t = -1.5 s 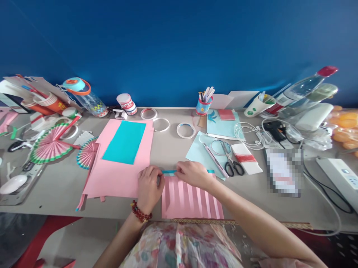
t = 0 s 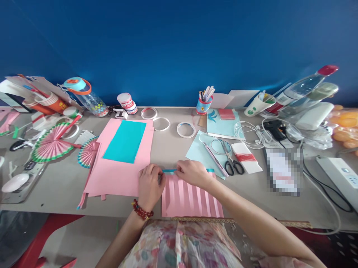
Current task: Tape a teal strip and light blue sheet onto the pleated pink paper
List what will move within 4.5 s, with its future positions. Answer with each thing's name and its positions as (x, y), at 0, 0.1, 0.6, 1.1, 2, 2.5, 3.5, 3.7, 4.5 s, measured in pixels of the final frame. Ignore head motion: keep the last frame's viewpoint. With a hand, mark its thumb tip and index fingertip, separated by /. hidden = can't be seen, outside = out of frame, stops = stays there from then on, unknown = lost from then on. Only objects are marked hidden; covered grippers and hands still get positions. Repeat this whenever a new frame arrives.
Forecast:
left hand: (161, 174)/(162, 175) (161, 174)/(161, 175) (161, 175)/(162, 172) (170, 196)/(175, 179) (171, 196)/(174, 180) (173, 196)/(177, 181) (171, 195)/(178, 183) (171, 194)/(178, 182) (187, 203)/(186, 179)
right hand: (179, 170)/(180, 172) (179, 170)/(180, 172) (179, 170)/(181, 173) (179, 171)/(180, 172) (179, 170)/(180, 172) (183, 172)/(181, 172) (187, 170)/(184, 169) stops

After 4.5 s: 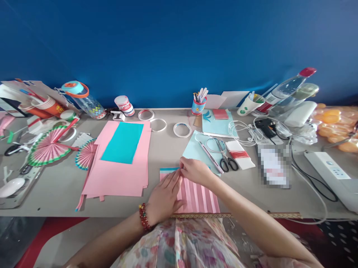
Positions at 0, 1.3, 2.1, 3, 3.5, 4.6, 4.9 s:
left hand: (185, 200)/(183, 177) (181, 196)/(181, 174) (181, 196)/(182, 174) (189, 201)/(189, 175) stops
right hand: (184, 168)/(182, 167) (191, 169)/(187, 167) (191, 168)/(188, 167) (191, 170)/(188, 166) (200, 174)/(198, 169) (200, 169)/(197, 167) (201, 178)/(193, 171)

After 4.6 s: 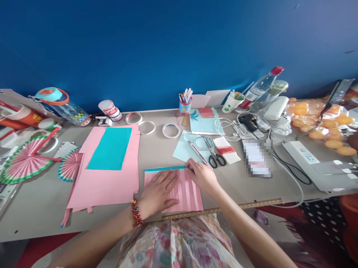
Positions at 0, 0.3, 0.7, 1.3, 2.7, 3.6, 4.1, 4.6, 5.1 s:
pleated pink paper with teal edge: (173, 191) (173, 191) (173, 191) (172, 189) (165, 191) stops
light blue paper sheet: (190, 148) (190, 148) (190, 148) (190, 148) (184, 162) (173, 160) stops
white pen: (200, 154) (200, 154) (200, 154) (200, 154) (198, 154) (190, 153) stops
left hand: (179, 201)/(180, 177) (179, 203)/(181, 177) (182, 204)/(184, 176) (185, 206)/(189, 178) (163, 164)/(169, 162) (150, 173)/(158, 169) (156, 174)/(157, 176) stops
right hand: (190, 168)/(187, 167) (191, 176)/(183, 170) (194, 178)/(186, 171) (208, 168)/(204, 162) (209, 163)/(203, 157) (190, 177)/(189, 177) (190, 179)/(190, 181) stops

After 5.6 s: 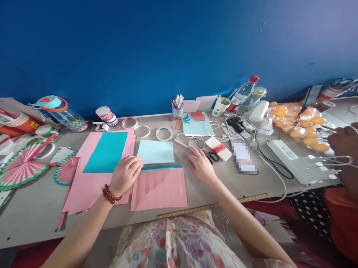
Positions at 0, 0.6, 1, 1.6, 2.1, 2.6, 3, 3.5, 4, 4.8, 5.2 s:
left hand: (141, 166)/(144, 166) (142, 169)/(146, 169) (134, 164)/(139, 164) (141, 169)/(145, 170) (140, 169)/(144, 169) (144, 169)/(147, 170) (142, 171)/(147, 171) (143, 171)/(147, 171) stops
right hand: (188, 160)/(184, 154) (174, 169)/(172, 170) (178, 165)/(171, 165) (175, 168)/(173, 168) stops

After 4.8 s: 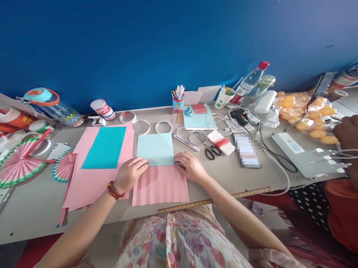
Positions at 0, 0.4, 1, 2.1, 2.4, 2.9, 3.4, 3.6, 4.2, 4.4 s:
left hand: (145, 167)/(149, 167) (145, 167)/(150, 166) (141, 167)/(145, 166) (138, 168)/(143, 168) stops

